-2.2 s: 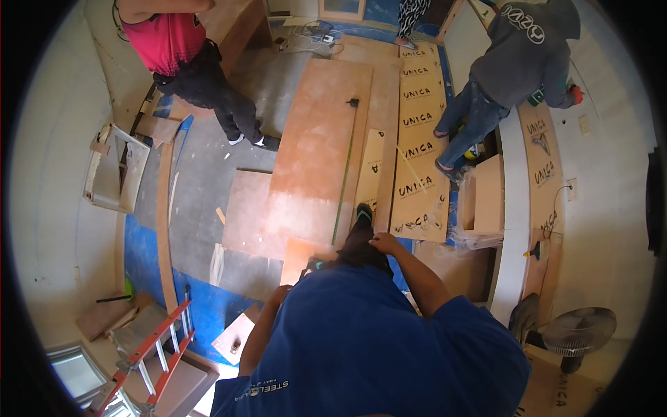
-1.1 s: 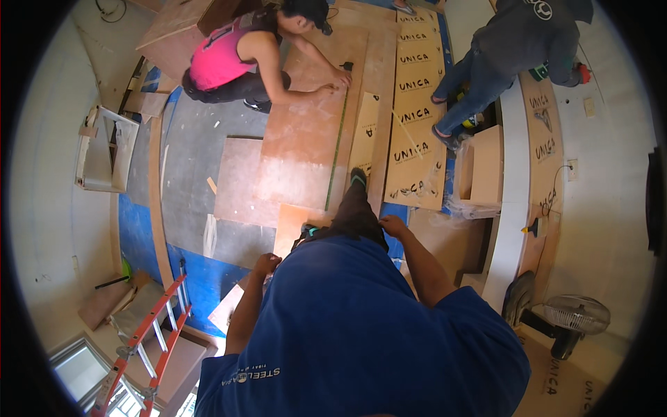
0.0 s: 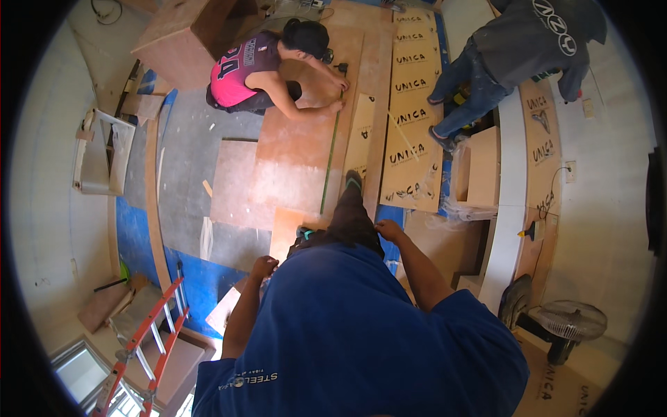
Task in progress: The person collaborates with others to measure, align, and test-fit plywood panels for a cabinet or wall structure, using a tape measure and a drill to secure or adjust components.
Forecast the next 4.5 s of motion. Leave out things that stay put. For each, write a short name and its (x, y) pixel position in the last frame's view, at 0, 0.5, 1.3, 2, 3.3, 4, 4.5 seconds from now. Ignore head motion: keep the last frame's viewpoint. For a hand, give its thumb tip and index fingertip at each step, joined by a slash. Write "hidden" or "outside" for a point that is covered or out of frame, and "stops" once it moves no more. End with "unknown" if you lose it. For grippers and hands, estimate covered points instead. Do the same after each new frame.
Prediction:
small white cigarette: hidden hidden hidden (285, 240) (278, 251) (285, 245) (285, 242)
left hand: (278, 260)/(276, 262) (280, 267)/(280, 270) (281, 268)/(280, 270) (288, 230)/(288, 233) (285, 239)/(283, 242) (291, 235)/(289, 239) (291, 233)/(289, 237)
right hand: (375, 226)/(377, 226) (376, 220)/(378, 218) (367, 201)/(371, 198) (385, 214)/(388, 212) (388, 218)/(390, 220) stops

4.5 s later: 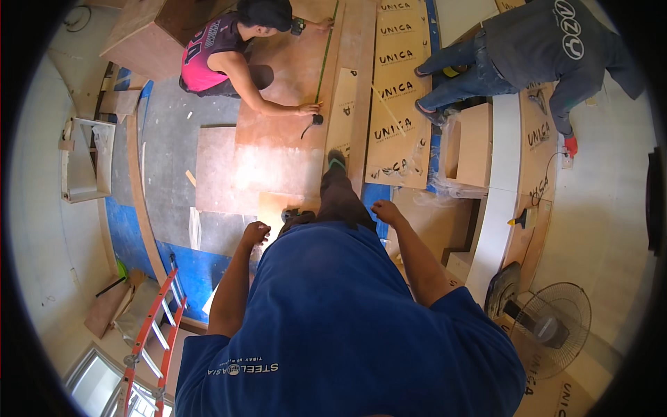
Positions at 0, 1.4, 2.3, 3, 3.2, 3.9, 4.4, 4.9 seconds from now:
small white cigarette: (265, 238) (257, 245) (245, 282) (136, 330) (135, 317) (133, 289) hidden hidden
left hand: (269, 228)/(268, 231) (257, 229)/(258, 233) (242, 276)/(245, 277) (133, 332)/(136, 326) unknown
right hand: (371, 208)/(374, 209) (353, 176)/(357, 173) (296, 172)/(299, 166) (267, 202)/(271, 200) (237, 195)/(241, 194) (201, 190)/(204, 190) (217, 209)/(220, 206) (140, 225)/(144, 223)

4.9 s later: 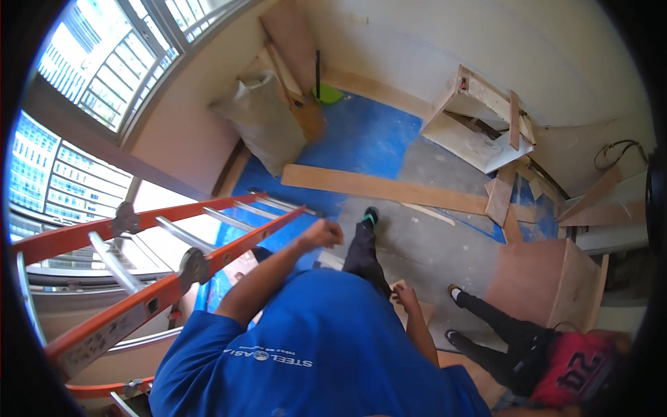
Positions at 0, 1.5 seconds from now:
left hand: (341, 239)/(340, 239) (354, 6)/(356, 8)
right hand: (395, 288)/(393, 289) (412, 115)/(412, 119)

